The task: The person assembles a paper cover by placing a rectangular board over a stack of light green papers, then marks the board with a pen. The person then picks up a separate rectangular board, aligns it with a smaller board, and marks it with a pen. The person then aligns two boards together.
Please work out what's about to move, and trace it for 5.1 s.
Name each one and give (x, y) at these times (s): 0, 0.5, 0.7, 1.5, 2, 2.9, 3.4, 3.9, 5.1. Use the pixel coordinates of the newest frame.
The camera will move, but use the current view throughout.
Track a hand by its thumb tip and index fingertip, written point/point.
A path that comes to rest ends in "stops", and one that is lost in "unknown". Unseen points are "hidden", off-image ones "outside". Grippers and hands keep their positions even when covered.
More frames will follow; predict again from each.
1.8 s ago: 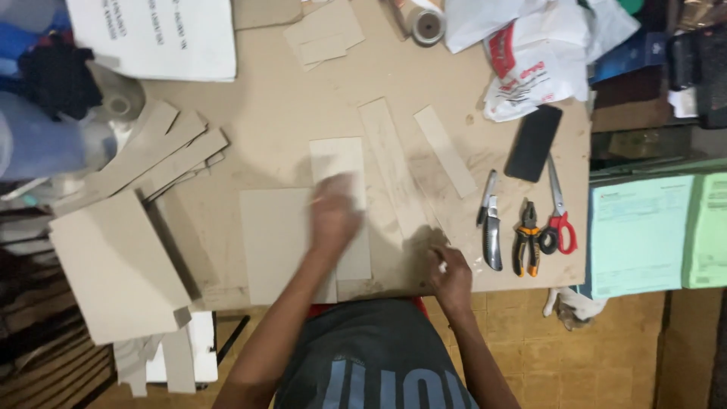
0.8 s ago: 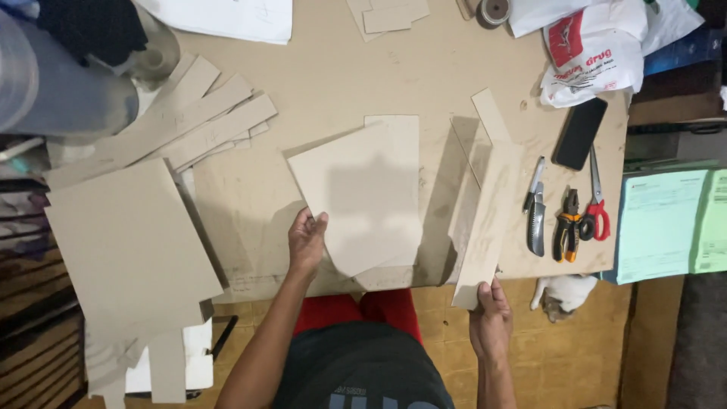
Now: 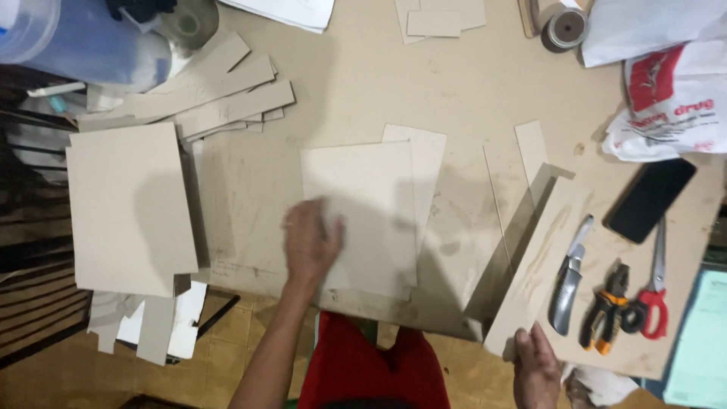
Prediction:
long stained cardboard strip: (536, 267) (510, 270) (508, 271) (388, 222) (392, 219) stops
left hand: (343, 222)/(328, 200) (405, 280)/(415, 245) (404, 276)/(411, 245) (379, 187)/(373, 162) (387, 190)/(381, 164) stops
right hand: (522, 333)/(525, 324) (490, 331)/(501, 324) (490, 333)/(500, 324) (402, 283)/(408, 264) (405, 280)/(414, 260) (386, 307)/(405, 300) (387, 299)/(407, 296) stops

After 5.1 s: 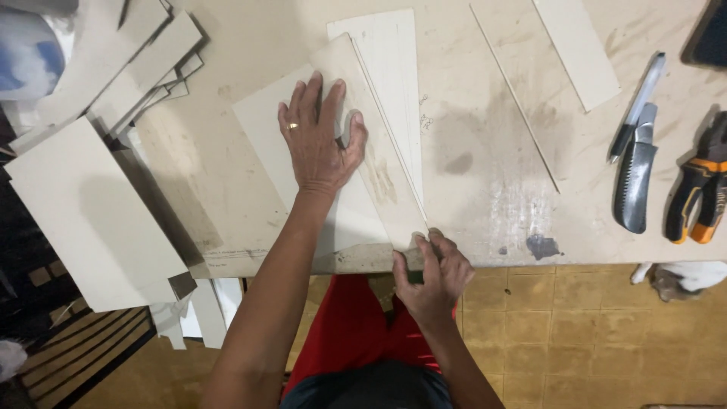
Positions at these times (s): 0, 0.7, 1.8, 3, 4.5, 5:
left hand: (355, 117)/(341, 85) (352, 117)/(339, 87) (349, 110)/(336, 84) (341, 74)/(321, 48) stops
right hand: (397, 250)/(416, 237) (413, 236)/(415, 223) (386, 252)/(410, 231) stops

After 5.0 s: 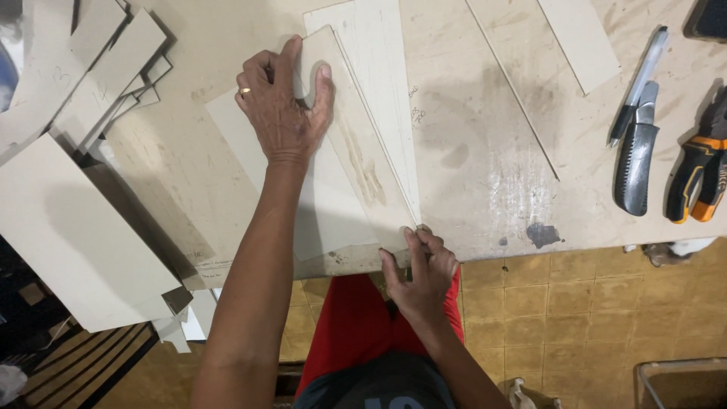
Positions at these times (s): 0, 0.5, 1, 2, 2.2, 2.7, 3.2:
long stained cardboard strip: (359, 143) (360, 143) (361, 151) (374, 152) (373, 151) (433, 112) (433, 112)
short cardboard strip: (573, 25) (573, 25) (573, 25) (573, 25) (573, 25) (573, 25) outside
left hand: (323, 68)/(299, 43) (321, 70)/(291, 42) (324, 73)/(296, 44) (331, 70)/(307, 41) (324, 75)/(288, 41) (314, 76)/(289, 50) (323, 81)/(288, 64)
right hand: (384, 251)/(405, 233) (384, 252)/(404, 232) (382, 252)/(406, 232) (388, 255)/(411, 235) (397, 251)/(424, 229) (543, 142)/(574, 130) (584, 78)/(609, 65)

